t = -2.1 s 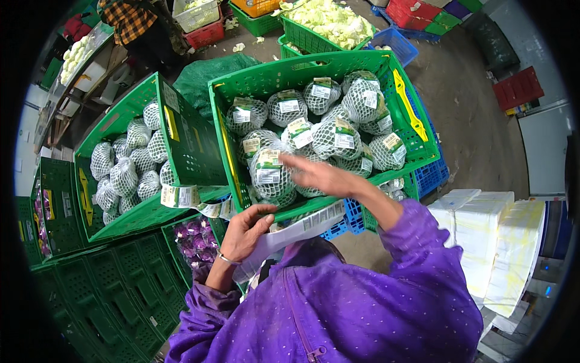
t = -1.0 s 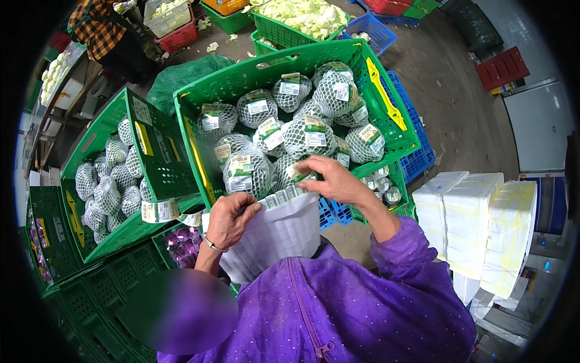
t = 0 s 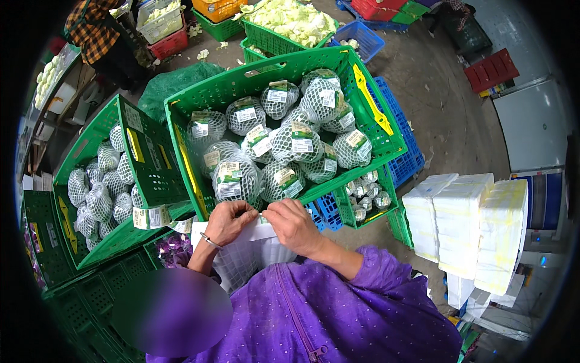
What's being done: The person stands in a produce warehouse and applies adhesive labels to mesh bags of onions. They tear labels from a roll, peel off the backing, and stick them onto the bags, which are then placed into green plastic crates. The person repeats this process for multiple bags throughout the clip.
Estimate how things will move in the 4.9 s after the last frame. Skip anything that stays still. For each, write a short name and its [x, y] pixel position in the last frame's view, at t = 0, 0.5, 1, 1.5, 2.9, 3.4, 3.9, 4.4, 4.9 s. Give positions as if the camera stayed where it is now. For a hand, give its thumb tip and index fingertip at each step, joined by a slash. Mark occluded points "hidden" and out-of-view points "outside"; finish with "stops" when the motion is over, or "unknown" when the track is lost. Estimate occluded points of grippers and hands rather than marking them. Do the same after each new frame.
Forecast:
white sheet of small stickers: [254, 247] [257, 238] [270, 235] [268, 239] [262, 242] [247, 237] [260, 229] [270, 199] [271, 201]
left hand: [253, 213]/[250, 216] [250, 208]/[247, 214] [250, 215]/[247, 220] [245, 221]/[243, 225] [238, 231]/[236, 235] [247, 214]/[243, 212] [249, 190]/[246, 199] [240, 180]/[237, 189] [240, 182]/[238, 191]
right hand: [274, 221]/[267, 212] [283, 233]/[272, 217] [329, 135]/[326, 126] [316, 143]/[317, 126] [296, 178]/[290, 174] [261, 215]/[252, 205] [263, 195]/[261, 190] [287, 83]/[287, 85] [288, 91]/[293, 86]

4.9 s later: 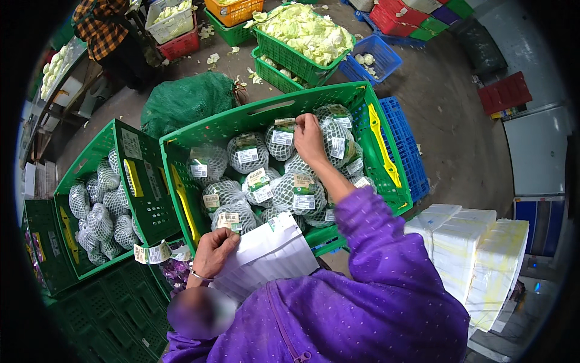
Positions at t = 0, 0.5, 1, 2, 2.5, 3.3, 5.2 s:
white sheet of small stickers: [267, 258] [262, 259] [256, 263] [278, 249] [279, 251] [277, 246] [267, 253]
round vegetable in white foam net: [298, 193] [295, 192] [249, 167] [237, 167] stops
left hand: [237, 237]/[236, 245] [229, 245]/[230, 252] [217, 256]/[218, 261] [258, 205]/[250, 208] [261, 213]/[258, 211] [269, 209]/[265, 208] [246, 225]/[244, 227]
right hand: [295, 131]/[301, 125] [294, 211]/[308, 169] [262, 187]/[268, 144] [281, 208]/[288, 207] [294, 197]/[288, 186] [321, 194]/[319, 191] [341, 114]/[345, 109]

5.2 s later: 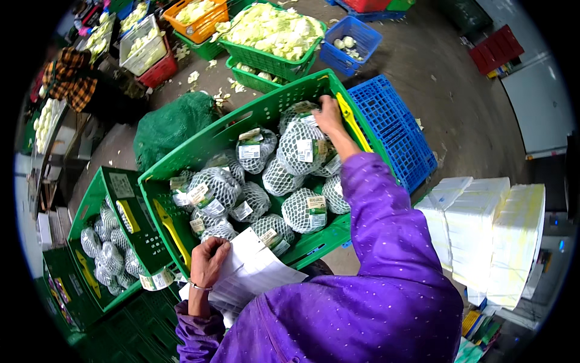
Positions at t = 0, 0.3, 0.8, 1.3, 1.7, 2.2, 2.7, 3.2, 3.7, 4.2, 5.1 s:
white sheet of small stickers: [252, 270] [251, 271] [243, 275] [255, 273] [265, 265] [233, 235] [237, 217] [260, 200] [249, 204] [244, 204] [274, 190]
round vegetable in white foam net: [302, 148] [298, 147] [300, 162] [273, 207] stops
left hand: [226, 247]/[226, 248] [224, 246]/[225, 248] [217, 252]/[218, 254] [230, 244]/[230, 244] [247, 236]/[246, 231] [136, 247]/[151, 231] [150, 232]/[169, 219] [214, 242]/[203, 228] [210, 248]/[203, 242] [206, 252]/[201, 248] [228, 229]/[225, 218]
right hand: [311, 110]/[316, 104] [294, 147]/[312, 118] [307, 165]/[309, 133] [268, 203]/[274, 173] [277, 227]/[274, 219] [280, 171]/[277, 158] [305, 233]/[298, 238] [328, 207]/[323, 197] [311, 212]/[313, 205] [312, 209]/[314, 213] [332, 213]/[331, 212]

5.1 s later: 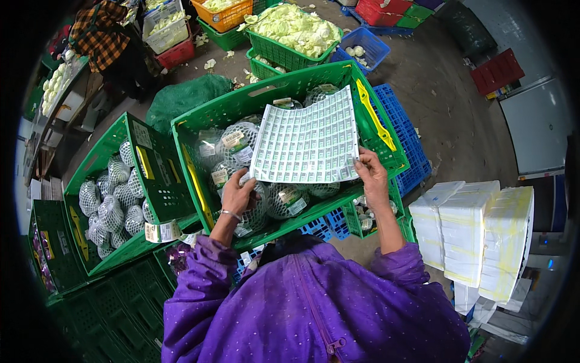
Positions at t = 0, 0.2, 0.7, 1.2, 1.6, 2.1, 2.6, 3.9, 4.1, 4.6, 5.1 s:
white sheet of small stickers: [306, 142] [319, 152] [337, 139] [342, 187] [370, 248] [347, 239] [321, 216] [331, 210] stops
left hand: [254, 179]/[249, 172] [258, 173]/[257, 172] [258, 186]/[255, 185] [276, 213]/[265, 198] [309, 270]/[311, 261] [304, 222]/[297, 209] [299, 208]/[296, 205] [293, 184]/[291, 189] [290, 191]/[288, 195] [286, 196]/[283, 199] [291, 193]/[287, 195]
right hand: [357, 162]/[355, 161] [372, 165]/[370, 163] [405, 192]/[403, 191] [424, 213]/[427, 205] [434, 261]/[441, 255] [394, 206]/[396, 204] [317, 209]/[316, 199] [339, 161]/[333, 153] [332, 135]/[330, 135] [319, 139]/[322, 133] [323, 142]/[320, 131]

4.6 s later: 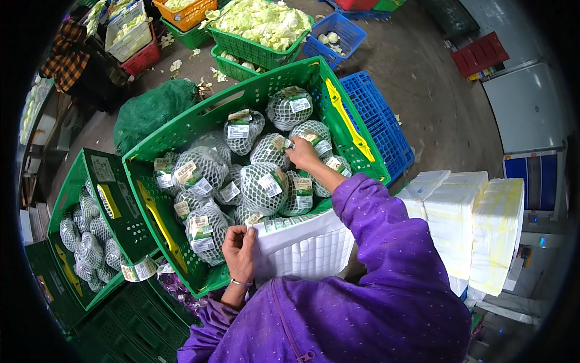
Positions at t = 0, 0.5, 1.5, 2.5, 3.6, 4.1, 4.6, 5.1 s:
white sheet of small stickers: [301, 245] [305, 243] [318, 239] [320, 246] [303, 246] [314, 248] [307, 255] [295, 256]
left hand: [251, 230]/[249, 232] [256, 225]/[253, 227] [267, 218]/[263, 222] [268, 229]/[264, 231] [275, 229]/[271, 228] [277, 238]/[273, 238] [273, 257]/[267, 257] [261, 260]/[255, 261]
right hand: [288, 149]/[292, 140] [291, 156]/[288, 141] [316, 141]/[319, 142] [341, 166]/[339, 162] [299, 230]/[302, 222] [317, 180]/[318, 178] [310, 188]/[310, 187] [266, 195]/[271, 161]

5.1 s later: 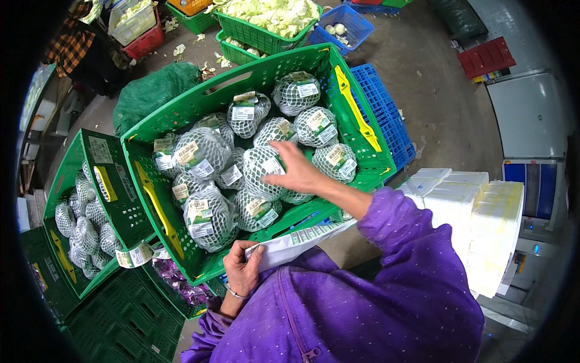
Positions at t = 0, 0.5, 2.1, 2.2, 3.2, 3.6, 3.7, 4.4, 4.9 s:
white sheet of small stickers: [297, 243] [295, 243] [281, 253] [281, 252] [270, 262] [269, 261] [266, 261] [219, 269] [217, 282]
left hand: [261, 247]/[255, 248] [253, 250]/[247, 250] [242, 272]/[237, 270] [241, 274]/[236, 273] [232, 278]/[230, 277] [224, 276]/[225, 274] [216, 275]/[219, 274] [157, 228]/[150, 225] [164, 257]/[161, 255]
right hand: [269, 179]/[275, 145] [294, 148]/[295, 133] [205, 175]/[186, 145] [203, 171]/[185, 133] [217, 166]/[201, 123] [244, 210]/[220, 187] [241, 211]/[220, 187] [350, 106]/[359, 91] [363, 104]/[368, 97]

